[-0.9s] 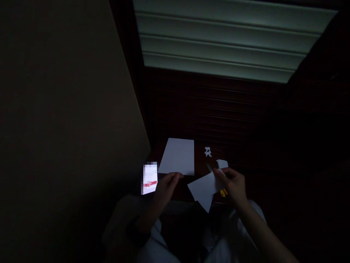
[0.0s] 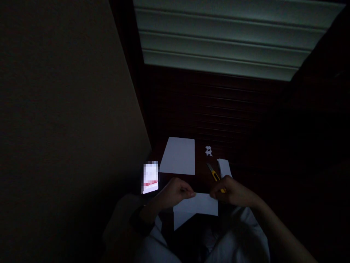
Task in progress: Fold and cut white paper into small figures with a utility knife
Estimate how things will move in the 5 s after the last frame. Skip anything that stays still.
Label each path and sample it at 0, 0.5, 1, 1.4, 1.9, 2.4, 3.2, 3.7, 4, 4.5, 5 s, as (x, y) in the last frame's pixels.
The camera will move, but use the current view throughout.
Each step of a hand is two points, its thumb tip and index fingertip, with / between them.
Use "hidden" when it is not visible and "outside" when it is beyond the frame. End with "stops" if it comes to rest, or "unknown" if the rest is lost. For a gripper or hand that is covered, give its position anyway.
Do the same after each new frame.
notched white paper piece: (192, 205) (197, 204) (209, 201) (206, 198) (196, 211) (184, 207) (194, 173) (188, 178) (185, 179) stops
left hand: (195, 195)/(194, 198) (199, 189)/(200, 193) (192, 197)/(195, 200) (198, 189)/(199, 180) (201, 184)/(203, 190) (194, 185)/(201, 198) (180, 177)/(196, 180) (188, 184)/(184, 183) (187, 186)/(182, 184) (186, 186)/(179, 183) (185, 187)/(181, 191)
right hand: (217, 196)/(215, 202) (210, 181)/(210, 185) (219, 175)/(220, 182) (211, 180)/(212, 184) (217, 171)/(209, 175) (203, 183)/(207, 185) (214, 169)/(217, 175) (203, 182)/(207, 176) (195, 189)/(192, 187) (206, 188)/(202, 186) (209, 183)/(208, 185)

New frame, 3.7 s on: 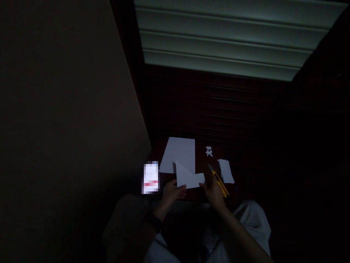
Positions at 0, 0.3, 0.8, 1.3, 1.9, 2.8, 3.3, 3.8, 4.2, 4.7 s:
notched white paper piece: (188, 178) (185, 180) (186, 182) (185, 181) (193, 189) (192, 187) (195, 190) (196, 191) (193, 184) (194, 186)
left hand: (187, 185)/(183, 183) (186, 187)/(182, 185) (185, 187)/(179, 184) (185, 187)/(181, 192) (199, 192)/(202, 183) (195, 192)/(199, 183) (199, 195)/(202, 184) (199, 198)/(202, 186) (190, 181)/(193, 175) (190, 185)/(194, 176)
right hand: (203, 182)/(207, 176) (195, 190)/(192, 187) (205, 188)/(202, 186) (209, 184)/(208, 185) (209, 182)/(207, 182) (205, 182)/(202, 181) (207, 179)/(204, 176) (204, 182)/(204, 179) (201, 171)/(200, 168) (199, 175)/(198, 173)

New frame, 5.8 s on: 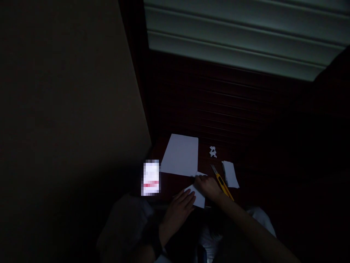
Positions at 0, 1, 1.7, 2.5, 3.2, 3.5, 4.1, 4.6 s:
notched white paper piece: (197, 195) (200, 191) (196, 185) (196, 179) (198, 182) (200, 183) (199, 181) (192, 169)
yellow utility knife: (222, 183) (222, 183) (222, 183) (222, 183) (222, 183) (231, 187) (243, 185) (247, 184)
left hand: (194, 208)/(198, 199) (197, 213)/(202, 202) (185, 182)/(192, 173) (186, 183)/(192, 172) (188, 183)/(192, 174) (197, 183)/(197, 169) (195, 185)/(197, 170) (189, 172)/(190, 171)

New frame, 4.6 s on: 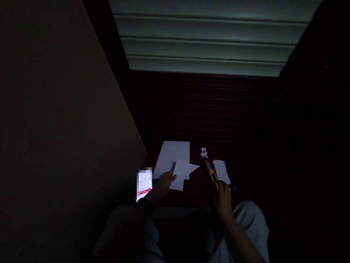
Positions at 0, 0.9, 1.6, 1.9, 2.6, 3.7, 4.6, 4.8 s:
notched white paper piece: (182, 172) (180, 176) (181, 175) (180, 175) (180, 174) (180, 179) (187, 189) (187, 189)
yellow utility knife: (214, 177) (193, 192) (194, 195) (193, 195) (194, 196) (199, 192) (196, 193) (195, 193)
left hand: (179, 175)/(181, 174) (183, 183)/(181, 182) (186, 184)/(184, 184) (190, 186)/(185, 183) (186, 183)/(187, 184) (187, 186)/(189, 189) (187, 188)/(190, 179) (187, 188)/(190, 179)
right hand: (218, 191)/(216, 182) (207, 200)/(203, 192) (208, 200)/(206, 190) (208, 201)/(206, 191) (208, 201)/(206, 191) (213, 197)/(208, 186) (215, 197)/(207, 189) (215, 198)/(207, 190)

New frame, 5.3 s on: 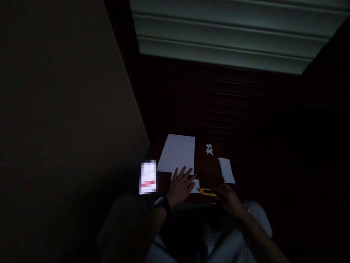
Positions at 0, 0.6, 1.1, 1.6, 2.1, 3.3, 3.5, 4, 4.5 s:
left hand: (195, 184)/(199, 175) (195, 184)/(199, 175) (195, 184)/(198, 174) (195, 184)/(198, 174) (190, 186)/(192, 175) unknown
right hand: (218, 197)/(211, 188) (210, 197)/(205, 188) (211, 198)/(206, 188) (213, 201)/(208, 193) (213, 198)/(209, 191) (212, 199)/(207, 193) (212, 199)/(207, 194) (214, 202)/(209, 194) (212, 194)/(206, 188)

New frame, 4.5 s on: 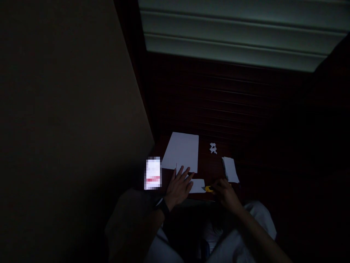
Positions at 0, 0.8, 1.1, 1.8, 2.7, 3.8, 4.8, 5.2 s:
yellow utility knife: (211, 189) (204, 185) (205, 186) (204, 187) (208, 191) (208, 193) (213, 190) (213, 190)
left hand: (193, 183)/(195, 173) (193, 183)/(195, 173) (192, 183)/(195, 175) (194, 183)/(194, 180) (191, 181)/(191, 170) (190, 181)/(190, 169) (181, 178)/(176, 168) (183, 181)/(186, 174)
right hand: (215, 192)/(210, 186) (207, 187)/(203, 181) (209, 188)/(204, 182) (209, 189)/(204, 182) (210, 194)/(207, 188) (211, 195)/(207, 190) (217, 192)/(213, 186) (216, 192)/(213, 186)

